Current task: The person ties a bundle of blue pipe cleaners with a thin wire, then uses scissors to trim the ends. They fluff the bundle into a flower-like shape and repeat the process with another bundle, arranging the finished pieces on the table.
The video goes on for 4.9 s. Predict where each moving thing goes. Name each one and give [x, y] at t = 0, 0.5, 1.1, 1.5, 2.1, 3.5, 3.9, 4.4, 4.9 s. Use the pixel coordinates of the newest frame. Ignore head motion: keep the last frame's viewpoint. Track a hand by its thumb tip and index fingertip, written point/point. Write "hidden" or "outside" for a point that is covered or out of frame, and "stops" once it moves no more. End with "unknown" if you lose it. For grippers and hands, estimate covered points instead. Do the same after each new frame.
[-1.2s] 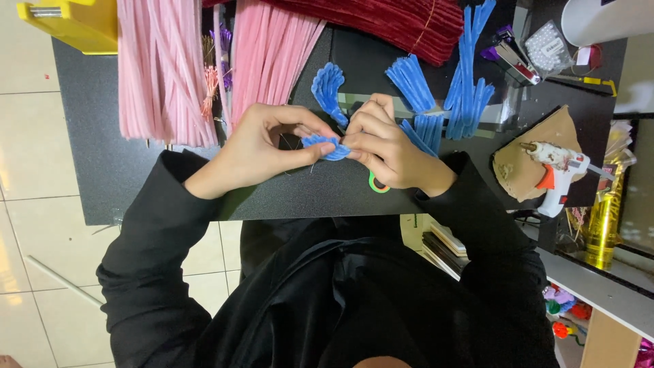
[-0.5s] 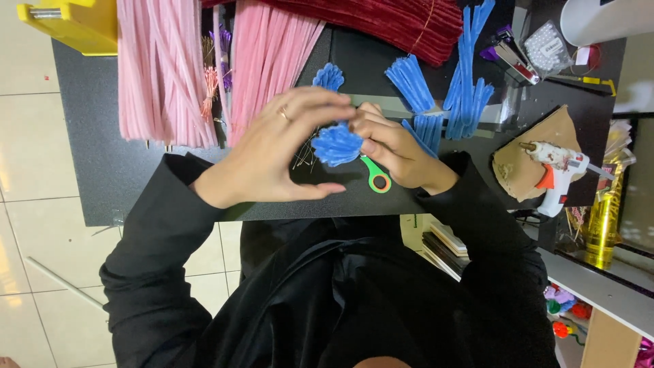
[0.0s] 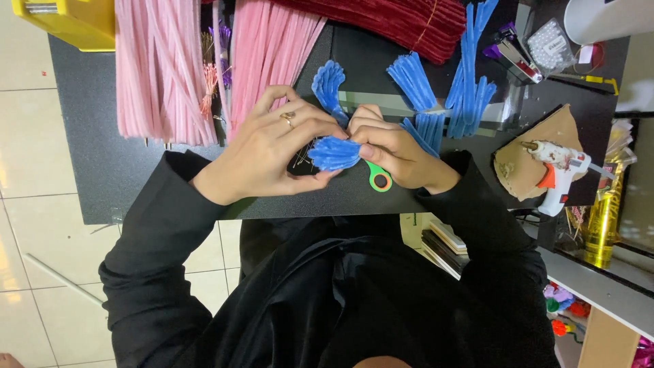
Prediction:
blue pipe cleaner petal: [334, 154] [346, 138] [343, 146] [342, 133] [336, 143] [324, 121] [358, 96] [348, 105] [384, 74]
left hand: [343, 173]/[343, 135] [315, 133]/[330, 95] [328, 136]/[342, 128] [321, 116]/[341, 111] [342, 162]/[352, 120] [321, 136]/[308, 63] [313, 113]/[311, 68] [341, 137]/[339, 116] [302, 94]/[311, 77]
right hand: [361, 147]/[355, 160] [375, 134]/[364, 149] [361, 135]/[360, 154] [364, 129]/[356, 146] [361, 134]/[354, 147] [348, 144]/[337, 145] [345, 140]/[349, 123] [341, 137]/[339, 131] [376, 104]/[374, 103]

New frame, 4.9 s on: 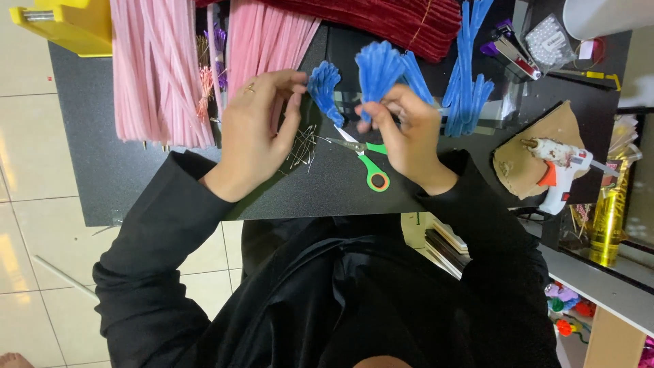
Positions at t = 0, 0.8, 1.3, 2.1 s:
blue pipe cleaner petal: [377, 74] [336, 96] [342, 95] [357, 91]
blue pipe cleaner petal: [325, 88] [298, 90] [312, 77] [320, 90]
left hand: [295, 95]/[302, 78] [331, 127]/[308, 128] [317, 116]/[301, 79] [331, 131]/[329, 107]
right hand: [369, 104]/[367, 103] [342, 120]/[330, 116] [345, 118]/[340, 116] [339, 122]/[348, 106]

